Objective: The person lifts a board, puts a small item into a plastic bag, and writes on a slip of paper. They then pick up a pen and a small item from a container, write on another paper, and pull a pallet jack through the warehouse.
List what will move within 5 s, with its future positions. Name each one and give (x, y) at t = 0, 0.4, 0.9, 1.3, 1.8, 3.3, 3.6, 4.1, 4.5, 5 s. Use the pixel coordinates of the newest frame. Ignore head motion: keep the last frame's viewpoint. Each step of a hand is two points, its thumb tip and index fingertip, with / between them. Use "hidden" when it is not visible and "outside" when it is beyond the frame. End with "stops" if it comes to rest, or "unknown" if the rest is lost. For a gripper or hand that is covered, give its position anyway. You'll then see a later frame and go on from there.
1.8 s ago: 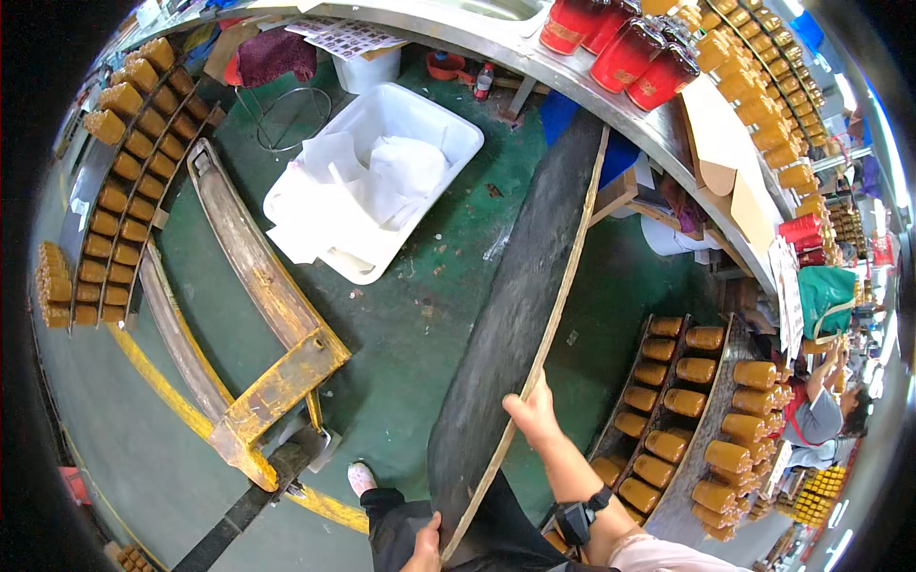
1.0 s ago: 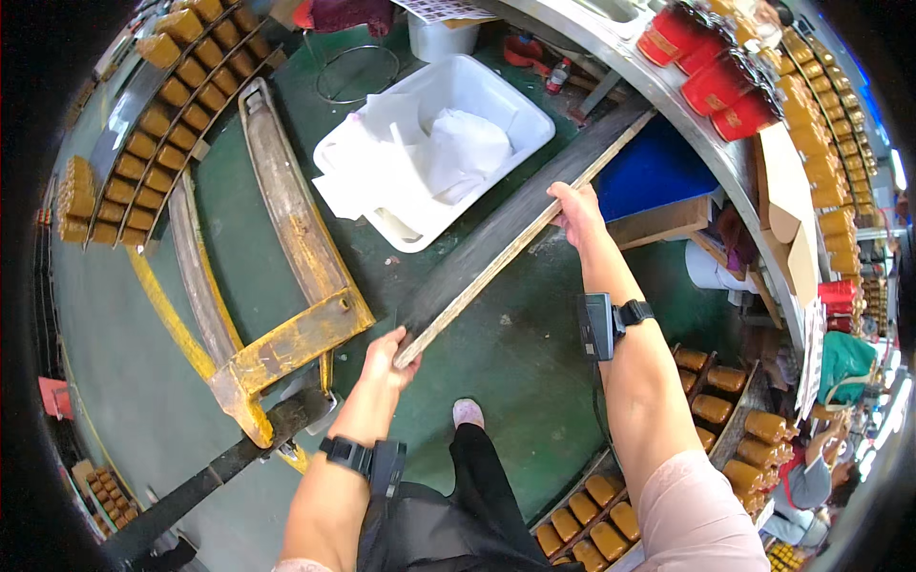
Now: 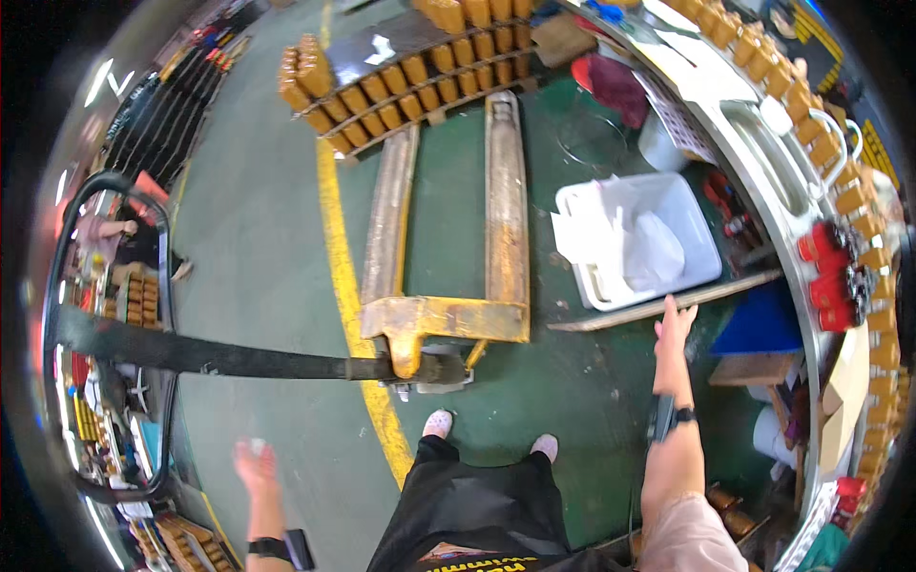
black wooden board: (670, 305) (650, 384) stops
yellow pallet jack: (441, 317) (328, 358) (440, 318) (479, 296) (413, 321) (421, 413) (427, 430) (442, 441) (502, 431) (496, 399)
crumpled white wad with teal stripe: (258, 446) hidden hidden hidden hidden (160, 542) outside outside outside outside
left hand: (240, 439)/(244, 436) (61, 383)/(74, 322) (142, 199)/(126, 150) (253, 39)/(267, 12) (181, 254)/(171, 230) outside outside unknown
right hand: (666, 294)/(684, 295) (166, 509)/(143, 425) (146, 423)/(141, 351) (176, 374)/(206, 360) outside outside outside unknown

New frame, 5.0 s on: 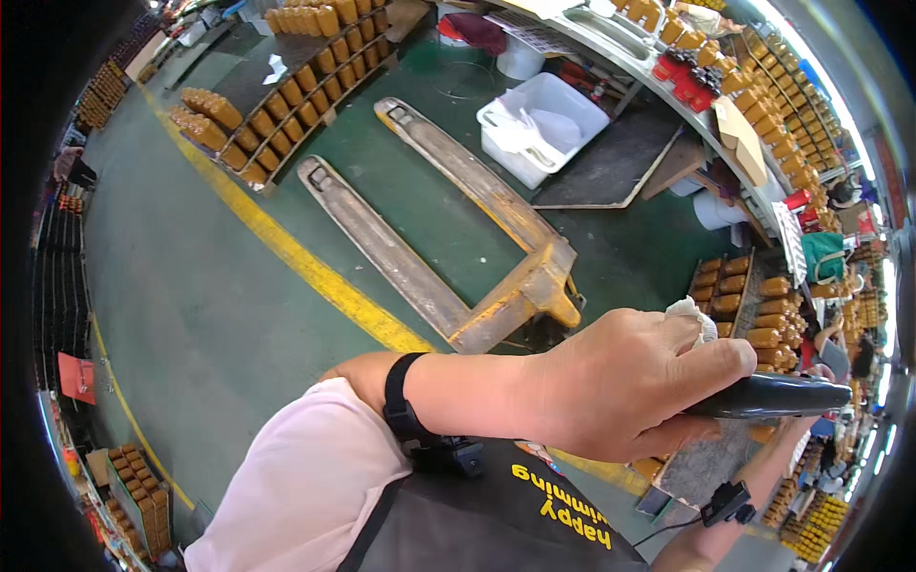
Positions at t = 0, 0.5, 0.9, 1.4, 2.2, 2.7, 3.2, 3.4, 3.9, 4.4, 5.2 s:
black wooden board: (615, 160) (615, 160) (615, 160) (615, 160) (615, 160) (612, 175) (616, 187) (626, 198) (631, 217) (636, 198) (779, 356)
yellow pallet jack: (518, 293) (517, 289) (506, 291) (497, 274) (519, 294) (527, 301) (527, 301) (527, 301) (527, 301) (527, 296) (473, 302)
crumpled white wad with teal stripe: (691, 317) (544, 339) (324, 373) (171, 320) outside hidden hidden hidden hidden outside (308, 176)
left hand: (713, 426)/(755, 351) (596, 479)/(636, 380) (257, 532)/(315, 375) (108, 387)/(155, 305) outside unknown
right hand: (821, 373)/(824, 369) (812, 374)/(813, 378) (786, 367)/(787, 360) (736, 399)/(729, 344) (571, 211)/(568, 225) (543, 225)/(542, 235) (569, 237)/(570, 237) (602, 253)/(601, 251) (621, 292)/(618, 288) (602, 245)/(611, 231) (748, 253)/(752, 240)

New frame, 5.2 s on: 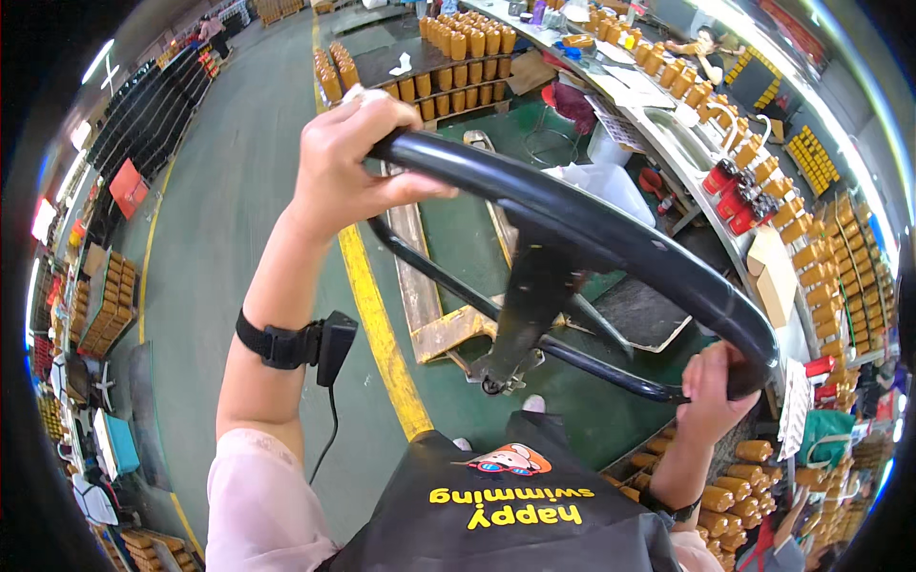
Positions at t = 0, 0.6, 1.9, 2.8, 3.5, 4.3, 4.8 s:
yellow pallet jack: (472, 326) (513, 307) (467, 293) (476, 279) (459, 276) (485, 329) (481, 343)
crumpled white wad with teal stripe: (355, 96) (362, 219) (337, 157) (335, 260) (400, 508) (453, 508) (617, 553)
left hand: (454, 189)/(411, 134) (479, 266)/(430, 224) (307, 127)/(330, 139) (289, 260)/(311, 215) outside/(427, 527) (582, 518)/(472, 514) (703, 554)/(672, 535)
right hand: (714, 346)/(722, 332) (765, 281)/(771, 273) (721, 218)/(723, 211) (742, 228)/(748, 222) (737, 249)/(741, 247) (705, 159)/(707, 160) (598, 108)/(599, 108)

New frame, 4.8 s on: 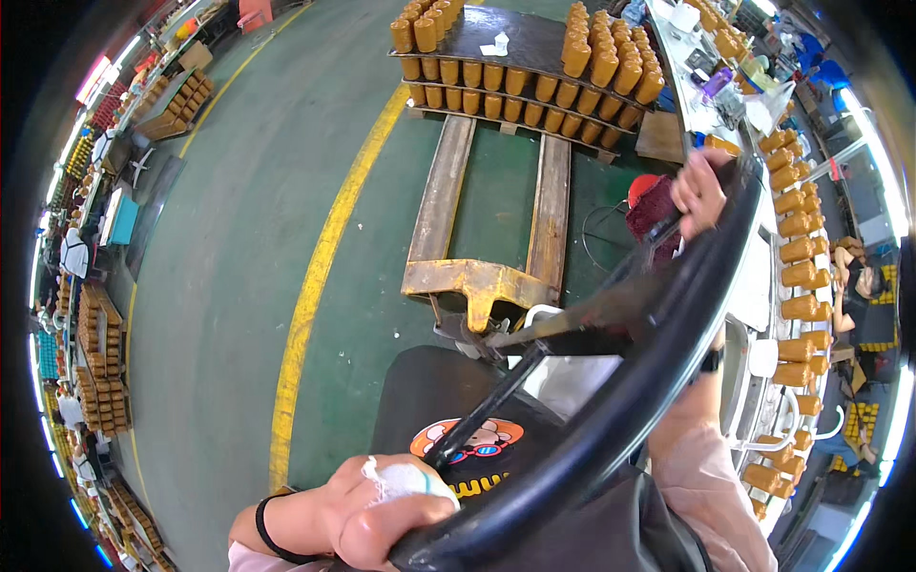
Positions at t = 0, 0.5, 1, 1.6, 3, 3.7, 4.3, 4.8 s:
yellow pallet jack: (481, 282) (513, 254) (487, 229) (509, 191) (505, 170) (489, 179) (485, 208) (512, 199)
crumpled white wad with teal stripe: (411, 482) (259, 337) (227, 158) (258, 123) (216, 204) (280, 312) (365, 310) hidden
left hand: (472, 559)/(459, 509) (216, 386)/(238, 297) (149, 189)/(209, 156) (174, 134)/(244, 124) (142, 275)/(214, 225) (310, 424)/(287, 365) (395, 385)/(366, 345) (377, 419)/(373, 396)
right hand: (693, 154)/(695, 155) (577, 80)/(585, 87) (626, 397)/(644, 378) (639, 396)/(648, 388) (661, 466)/(704, 355) (605, 479)/(588, 435) (584, 402)/(582, 398) (489, 441)/(504, 450)

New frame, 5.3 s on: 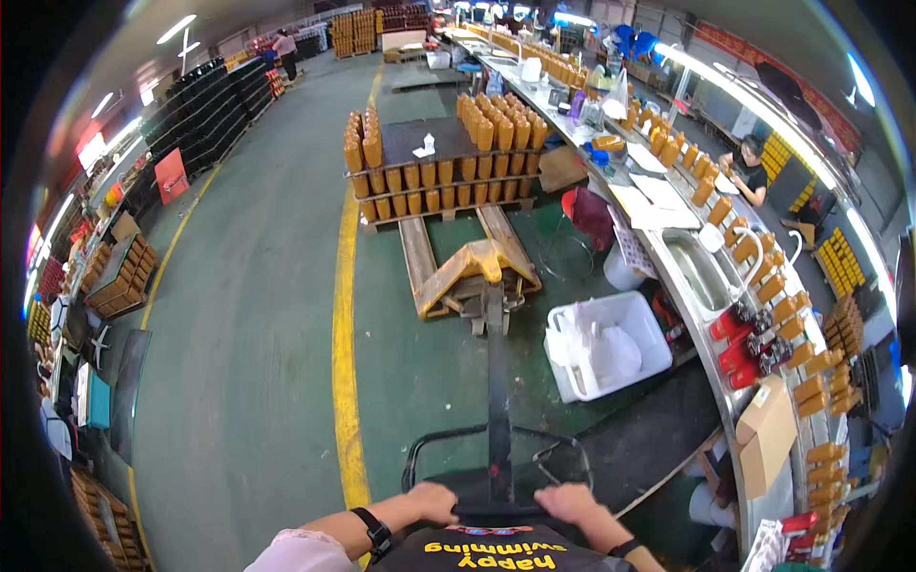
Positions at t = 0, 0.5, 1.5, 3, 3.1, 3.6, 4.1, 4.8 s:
left hand: (455, 518)/(445, 506) (458, 495)/(449, 483) (453, 450)/(442, 438) (428, 446)/(421, 434) (426, 480)/(422, 470) (429, 440)/(421, 426) (443, 410)/(434, 400) (448, 462)/(440, 452)
right hand: (542, 496)/(554, 499) (544, 473)/(556, 479) (551, 419)/(567, 430) (535, 423)/(551, 436) (522, 469)/(539, 477) (544, 418)/(557, 432) (557, 390)/(573, 404) (548, 440)/(564, 453)

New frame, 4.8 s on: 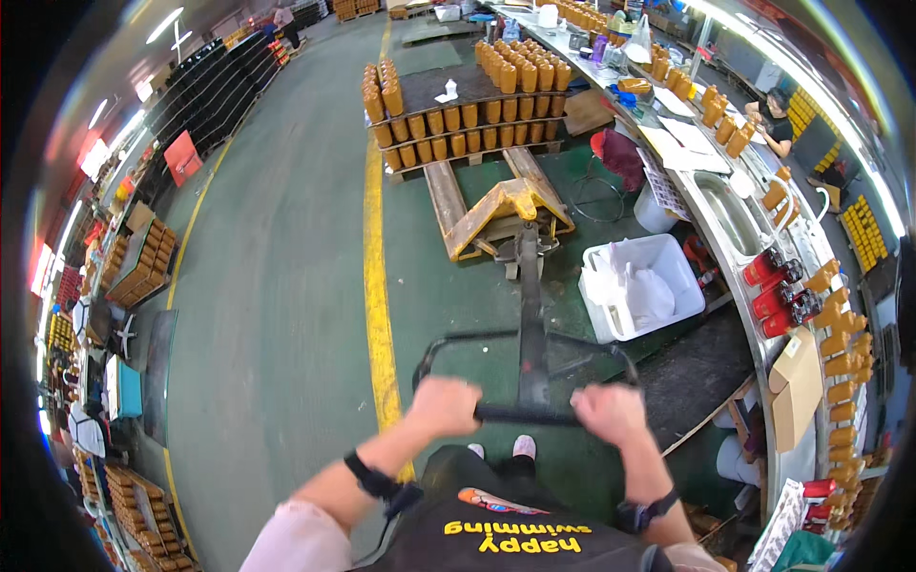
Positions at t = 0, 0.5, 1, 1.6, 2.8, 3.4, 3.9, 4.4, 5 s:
yellow pallet jack: (508, 203) (509, 202) (505, 198) (504, 201) (510, 197) (514, 191) (520, 192) (528, 195) (504, 206)
pallet stacked with amber bottles: (465, 110) (465, 110) (465, 110) (465, 110) (465, 110) (465, 110) (465, 110) (465, 110) (425, 122)
left hand: (476, 421)/(468, 410) (469, 384)/(457, 371) (467, 405)/(458, 393) (475, 424)/(465, 415) (462, 450)/(456, 439) (465, 454)/(461, 443) (457, 461)/(452, 449) (431, 440)/(434, 434) (365, 356)/(369, 350)
right hand: (579, 397)/(594, 410) (578, 351)/(594, 365) (569, 378)/(583, 392) (578, 398)/(588, 410) (546, 428)/(559, 439) (546, 433)/(557, 444) (537, 442)/(550, 453) (520, 438)/(528, 449) (417, 380)/(426, 396)

